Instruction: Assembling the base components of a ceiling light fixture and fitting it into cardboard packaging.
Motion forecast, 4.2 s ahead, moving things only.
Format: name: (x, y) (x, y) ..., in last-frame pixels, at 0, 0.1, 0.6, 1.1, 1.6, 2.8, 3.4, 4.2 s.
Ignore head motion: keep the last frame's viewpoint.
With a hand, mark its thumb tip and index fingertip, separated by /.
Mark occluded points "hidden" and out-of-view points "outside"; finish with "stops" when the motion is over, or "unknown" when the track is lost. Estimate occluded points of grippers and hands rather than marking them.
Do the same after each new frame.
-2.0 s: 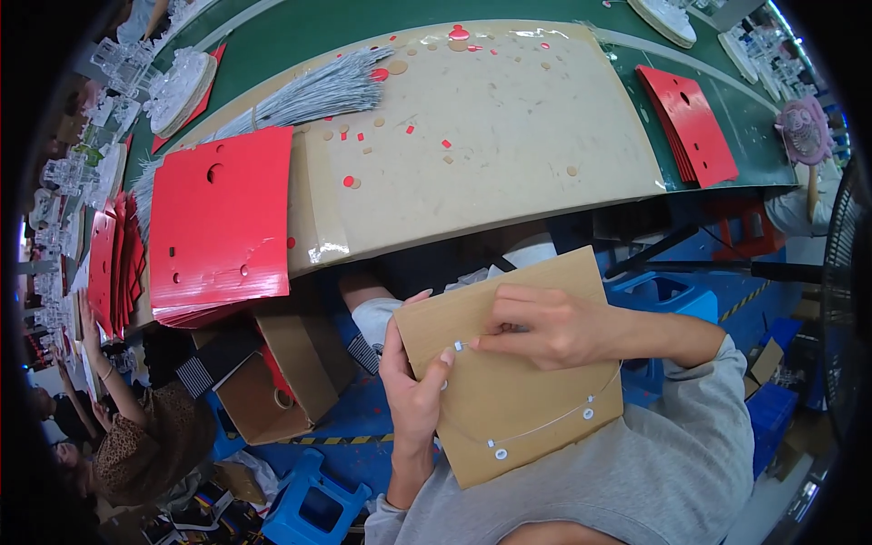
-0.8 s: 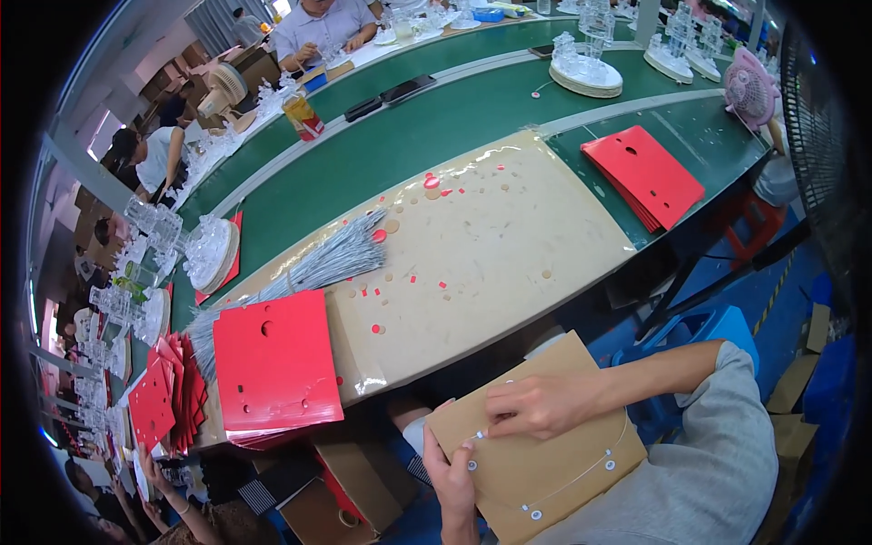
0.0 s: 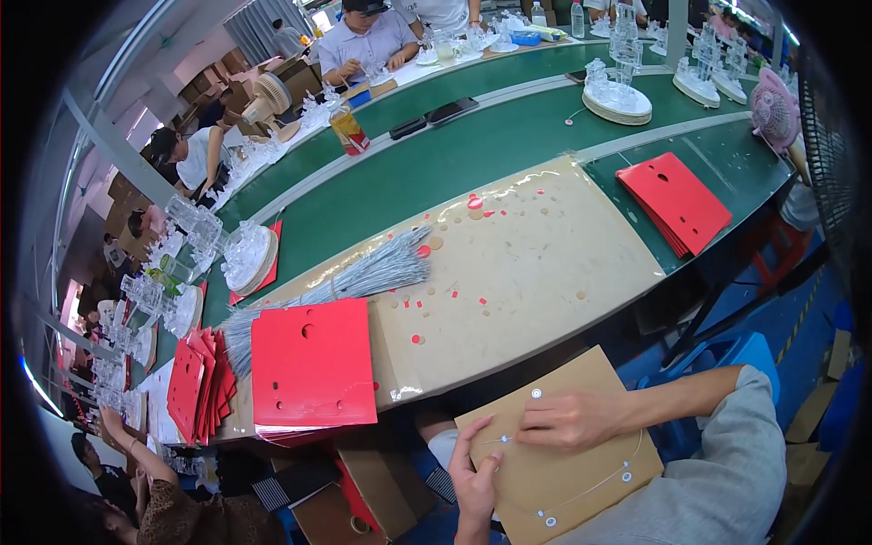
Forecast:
left hand: (498, 457)/(488, 419) (498, 456)/(488, 420) (495, 451)/(488, 422) (483, 448)/(481, 435) (494, 441)/(487, 431) (493, 436)/(494, 439) (466, 447)/(466, 450) (466, 446)/(474, 454)
right hand: (543, 441)/(526, 433) (547, 437)/(531, 429) (536, 441)/(521, 431) (541, 437)/(524, 427) (551, 430)/(536, 418) (546, 440)/(527, 425) (579, 430)/(570, 401) (607, 439)/(599, 413)

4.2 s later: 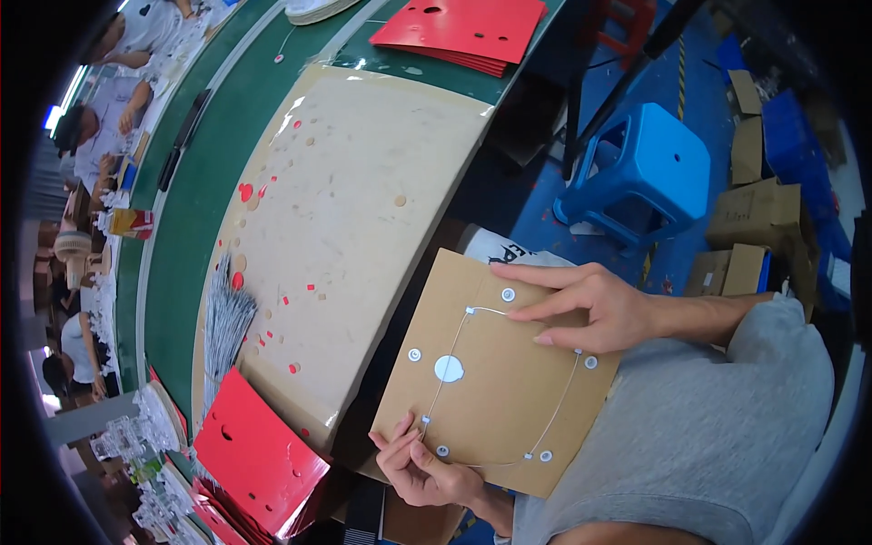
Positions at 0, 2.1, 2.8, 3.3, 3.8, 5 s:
brown cardboard panel with wired-on lamp base: (501, 373) (481, 397) (525, 412) (527, 405) (498, 390) (510, 387)
left hand: (410, 441)/(424, 440) (432, 424)/(394, 417) (443, 416)/(431, 427) (451, 410)/(446, 412) (433, 385)/(422, 382) (455, 389)/(457, 380)
right hand: (547, 337)/(517, 317) (438, 367)/(424, 317) (457, 385)/(425, 388) (460, 377)/(455, 369) (447, 349)/(444, 347) (475, 365)/(462, 360)

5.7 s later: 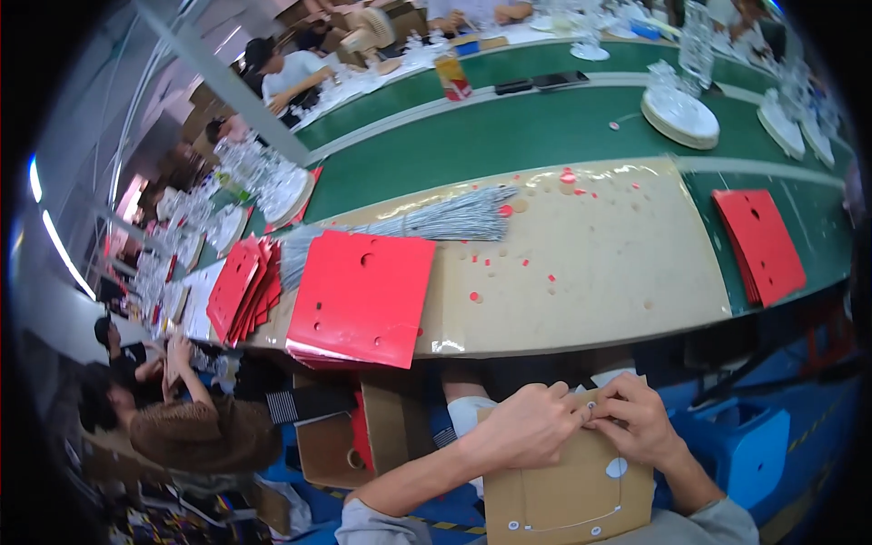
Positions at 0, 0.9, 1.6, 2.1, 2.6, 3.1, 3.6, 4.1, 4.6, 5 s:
brown cardboard panel with wired-on lamp base: (567, 473) (573, 469) (568, 464) (572, 455) (572, 452) (574, 455) (569, 454) (570, 450) (571, 452) (577, 452)
left hand: (560, 433)/(564, 418) (596, 438)/(585, 425) (588, 431)/(580, 423) (565, 421)/(562, 408) (566, 418)/(582, 391) (567, 420)/(582, 390) (572, 434)/(580, 394) (575, 437)/(580, 395) (581, 440)/(571, 408) (580, 444)/(577, 409)
right hand: (590, 425)/(596, 417) (608, 417)/(606, 411) (605, 407)/(601, 397) (591, 418)/(601, 405) (600, 406)/(605, 397) (601, 406)/(599, 400) (596, 411)/(596, 405) (599, 411)/(597, 400) (604, 410)/(609, 391) (606, 409)/(604, 377)

